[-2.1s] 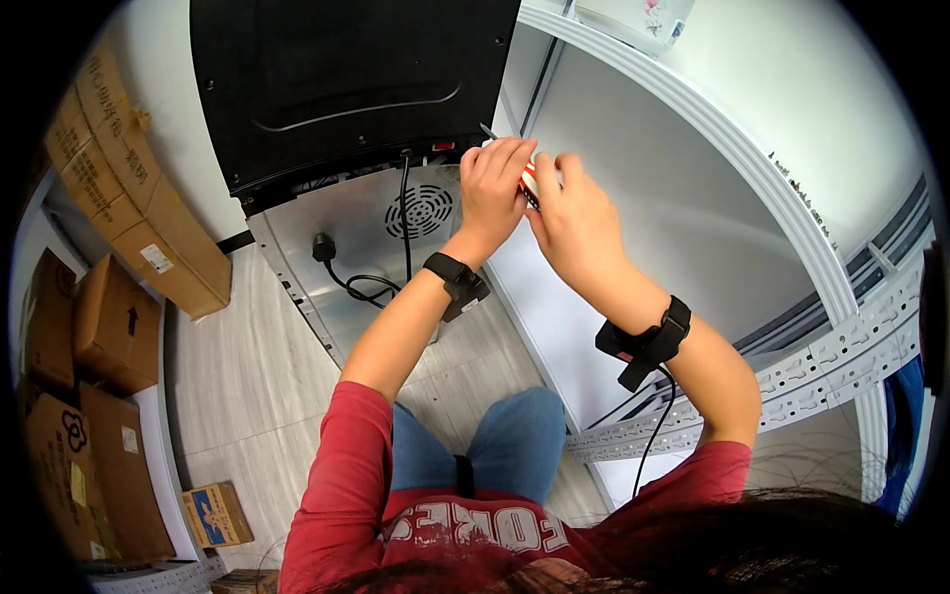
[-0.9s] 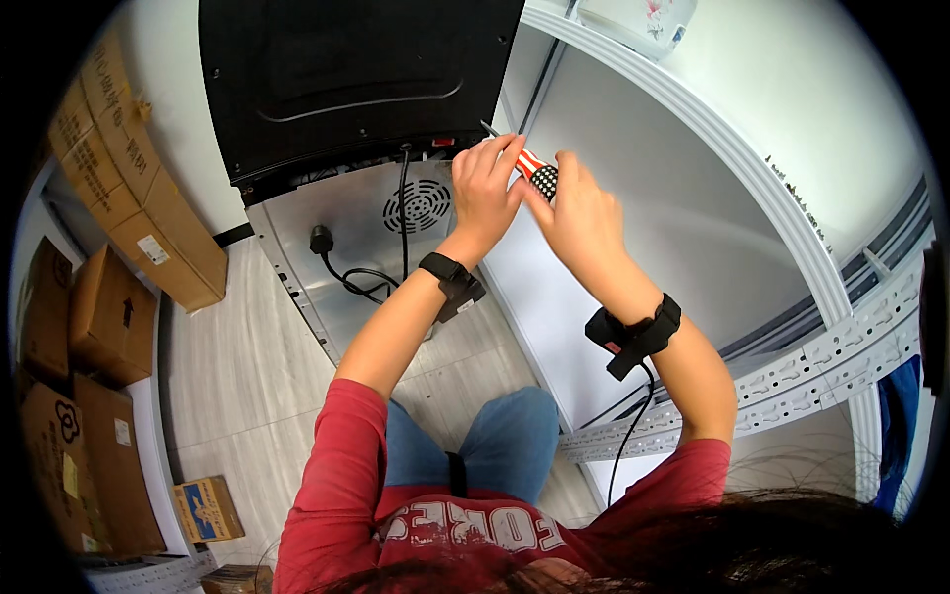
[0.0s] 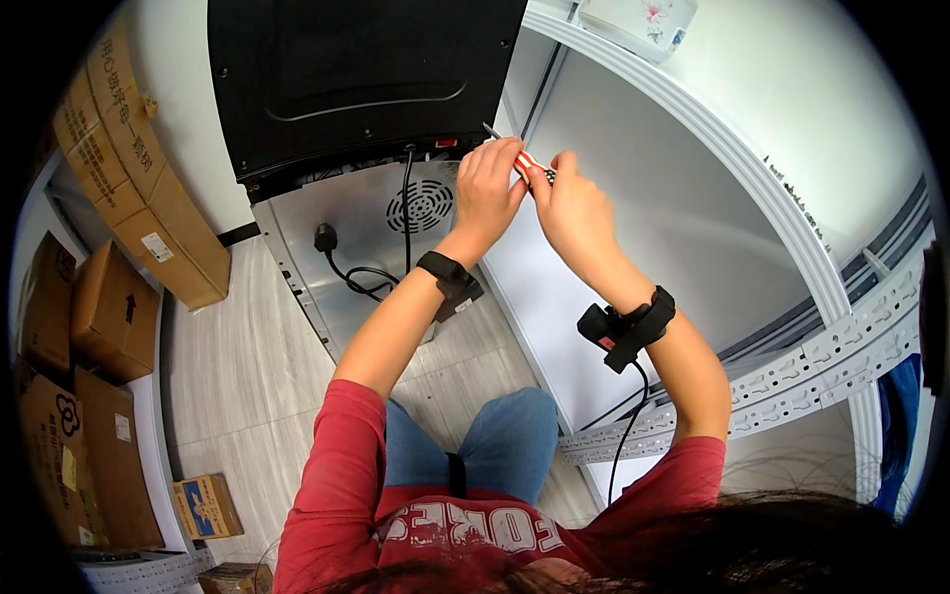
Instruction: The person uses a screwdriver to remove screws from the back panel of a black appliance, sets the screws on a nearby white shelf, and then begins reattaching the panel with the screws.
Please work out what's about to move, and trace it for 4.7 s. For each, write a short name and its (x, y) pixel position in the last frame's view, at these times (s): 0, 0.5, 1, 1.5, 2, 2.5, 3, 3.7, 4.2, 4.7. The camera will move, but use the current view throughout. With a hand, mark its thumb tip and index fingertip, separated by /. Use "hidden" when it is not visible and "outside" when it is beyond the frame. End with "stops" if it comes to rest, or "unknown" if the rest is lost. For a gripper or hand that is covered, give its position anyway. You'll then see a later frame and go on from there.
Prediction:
screwdriver with stars-and-stripes handle: (520, 157) (518, 161) (519, 172) (504, 167) (393, 193) (347, 204) (338, 213) (347, 206) (344, 225) (347, 223)
left hand: (523, 174)/(520, 144) (519, 180)/(525, 149) (521, 184)/(531, 163) (507, 190)/(523, 162) (345, 202)/(335, 155) (334, 204)/(293, 162) (318, 232)/(259, 204) (320, 233)/(266, 212) stops
right hand: (528, 183)/(556, 173) (527, 196)/(559, 190) (526, 197)/(558, 184) (508, 217)/(526, 179) (417, 222)/(414, 200) (373, 228)/(370, 204) (335, 238)/(356, 225) (337, 230)/(366, 224) (342, 235)/(363, 228) (345, 235)/(368, 229)

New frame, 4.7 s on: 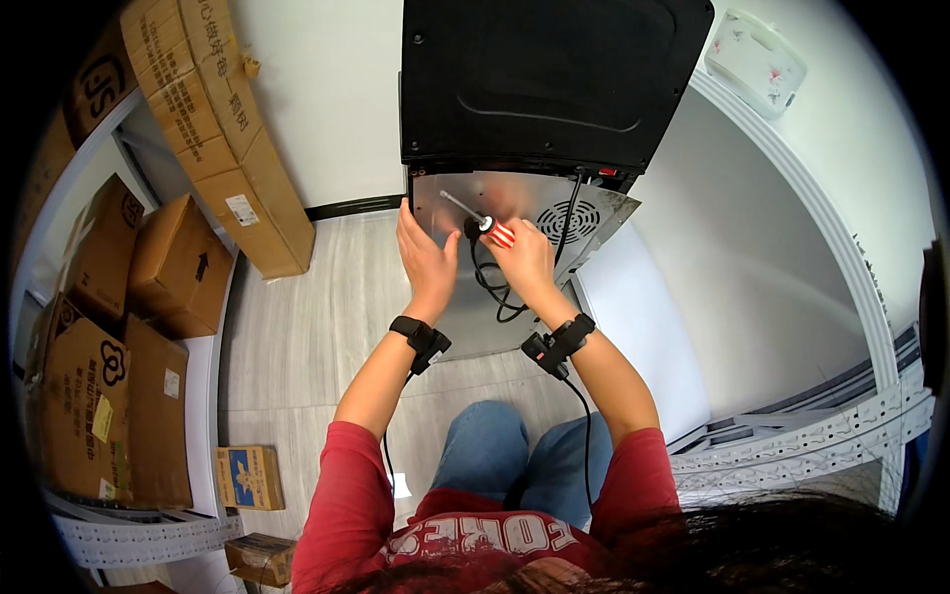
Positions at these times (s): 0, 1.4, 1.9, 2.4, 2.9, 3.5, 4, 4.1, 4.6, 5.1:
screwdriver with stars-and-stripes handle: (487, 226) (490, 208) (530, 245) (806, 228) (885, 326) (865, 351) (867, 350) (865, 350) (866, 349) (884, 333)
left hand: (454, 233)/(403, 201) (457, 234)/(402, 202) (504, 254)/(495, 228) (775, 241)/(779, 235) (865, 315)/(872, 300) (855, 337)/(863, 329) (860, 340)/(863, 334) (860, 341)/(862, 334) (869, 322)/(873, 318) (865, 302)/(867, 306)
right hand: (484, 238)/(507, 236) (477, 225)/(497, 236) (514, 253)/(529, 260) (802, 233)/(800, 247) (878, 328)/(876, 344) (859, 352)/(857, 357) (860, 348)/(859, 356) (858, 353)/(856, 358) (859, 353)/(857, 351) (875, 331)/(873, 327)

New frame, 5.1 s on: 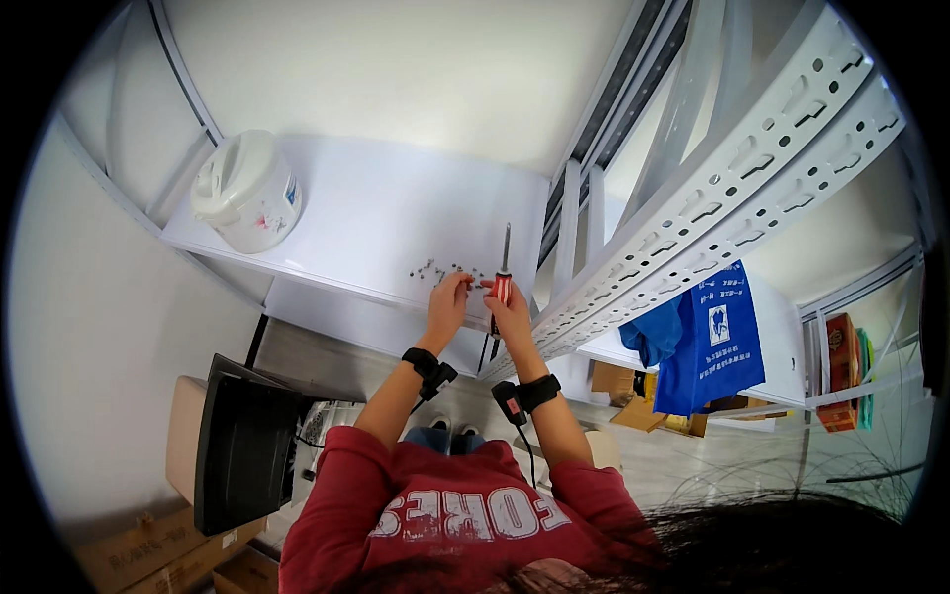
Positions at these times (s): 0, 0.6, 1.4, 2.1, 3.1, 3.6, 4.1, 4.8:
screwdriver with stars-and-stripes handle: (503, 273) (490, 280) (406, 372) (383, 416) (378, 436) (347, 462) (335, 466) (330, 459)
small metal screw: (472, 278) (466, 282) (365, 352) (333, 404) (331, 429) (308, 461) (306, 468) (301, 467)
left hand: (463, 284)/(468, 280) (460, 287)/(460, 281) (364, 360)/(359, 350) (337, 414)/(330, 406) (337, 437)/(327, 428) (322, 467)/(303, 458) (322, 475)/(301, 468) (318, 469)/(300, 469)
right hand: (485, 299)/(487, 283) (473, 301)/(481, 294) (419, 396)/(427, 382) (400, 436)/(406, 419) (392, 452)/(399, 437) (363, 476)/(366, 460) (352, 475)/(349, 463) (344, 467)/(338, 457)

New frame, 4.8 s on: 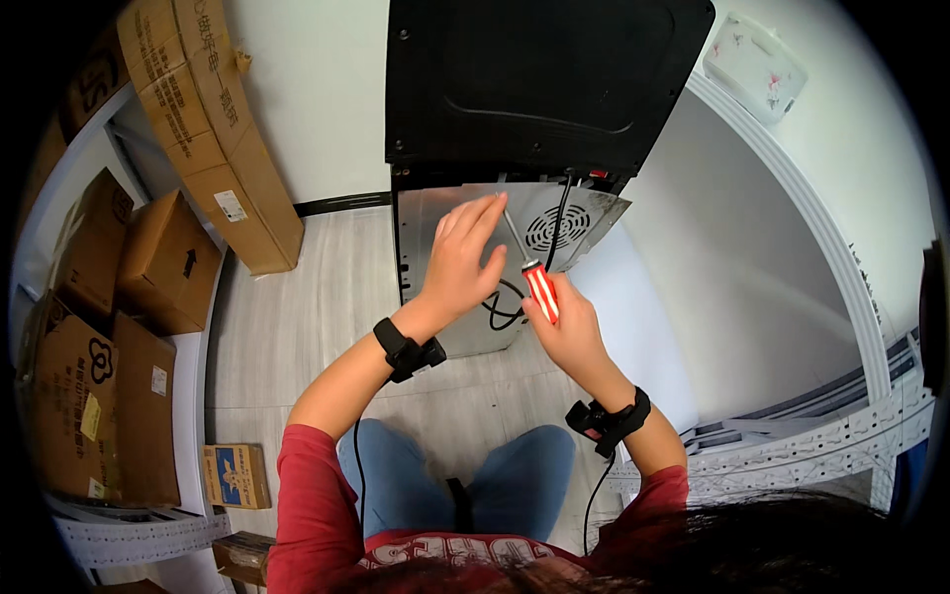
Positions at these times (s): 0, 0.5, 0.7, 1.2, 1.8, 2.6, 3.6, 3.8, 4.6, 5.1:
screwdriver with stars-and-stripes handle: (531, 266) (564, 242) (564, 231) (569, 227) (568, 220) (562, 216) (562, 202) (558, 208) stops
small metal screw: (502, 202) (546, 189) (539, 182) (540, 181) (533, 167) stops
left hand: (498, 245)/(503, 195) (548, 228)/(545, 176) (544, 222)/(543, 171) (544, 219)/(542, 170) (550, 220)/(547, 173) (548, 236)/(557, 195) (554, 222)/(559, 175) (551, 229)/(552, 180) (558, 229)/(567, 188) (553, 224)/(567, 179)
right hand: (526, 302)/(540, 283) (558, 276)/(577, 270) (562, 266)/(583, 262) (567, 260)/(587, 258) (568, 251)/(588, 252) (566, 249)/(587, 242) (574, 254)/(596, 223) (558, 261)/(587, 235) (566, 257)/(595, 232) (570, 259)/(600, 230)

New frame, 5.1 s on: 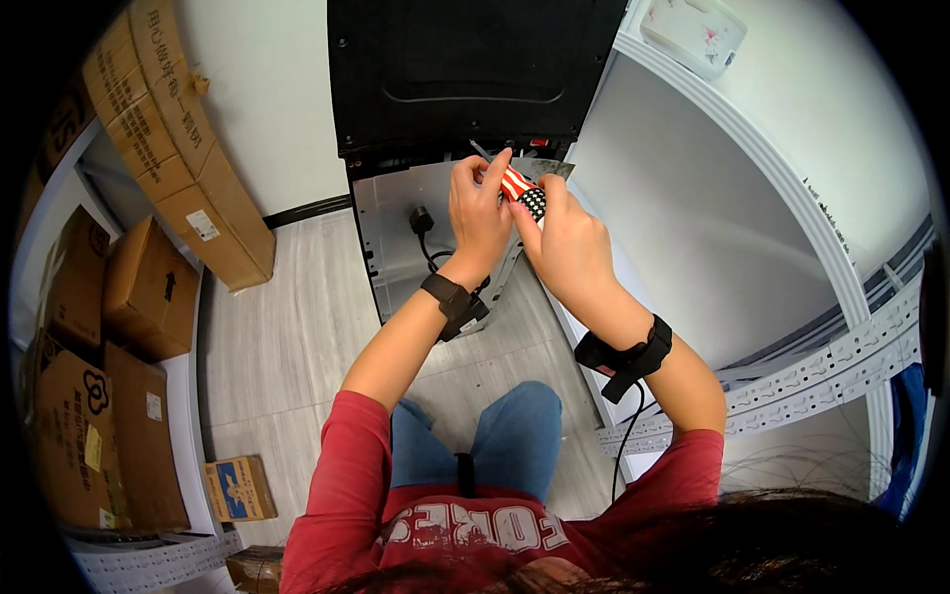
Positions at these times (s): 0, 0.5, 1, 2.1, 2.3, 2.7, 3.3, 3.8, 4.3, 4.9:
left hand: (502, 193)/(507, 149) (499, 197)/(500, 151) (513, 199)/(512, 159) (503, 194)/(505, 158) (502, 198)/(504, 161) (505, 201)/(513, 163) (504, 196)/(515, 162) stops
right hand: (518, 220)/(542, 190) (507, 223)/(531, 182) (513, 225)/(538, 192) (510, 237)/(531, 197) (499, 239)/(524, 203) (512, 236)/(540, 211) (511, 234)/(528, 190) (516, 238)/(535, 196) (509, 230)/(528, 189) (517, 221)/(538, 186)

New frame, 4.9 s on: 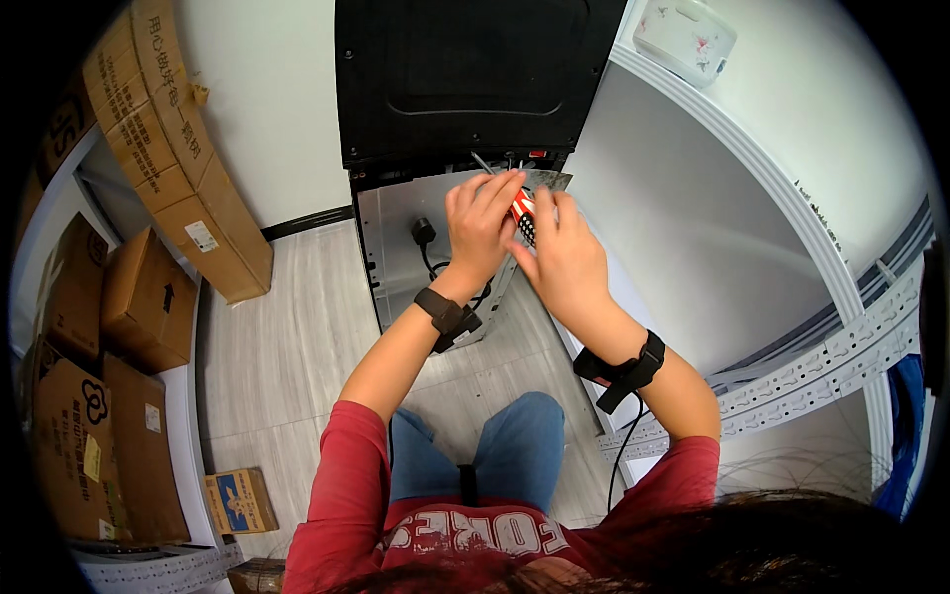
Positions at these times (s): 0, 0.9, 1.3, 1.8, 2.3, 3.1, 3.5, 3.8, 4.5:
left hand: (510, 209)/(521, 174) (505, 200)/(507, 166) (502, 202)/(506, 164) (503, 212)/(509, 172) (508, 213)/(515, 174) (509, 213)/(519, 191) (503, 213)/(511, 185) (503, 214)/(506, 187) (509, 214)/(517, 187)
right hand: (518, 231)/(539, 197) (497, 227)/(517, 197) (498, 226)/(531, 207) (495, 234)/(535, 221) (506, 245)/(543, 221) (510, 253)/(534, 224) (504, 258)/(535, 227) (520, 240)/(552, 234) (515, 250)/(546, 231)

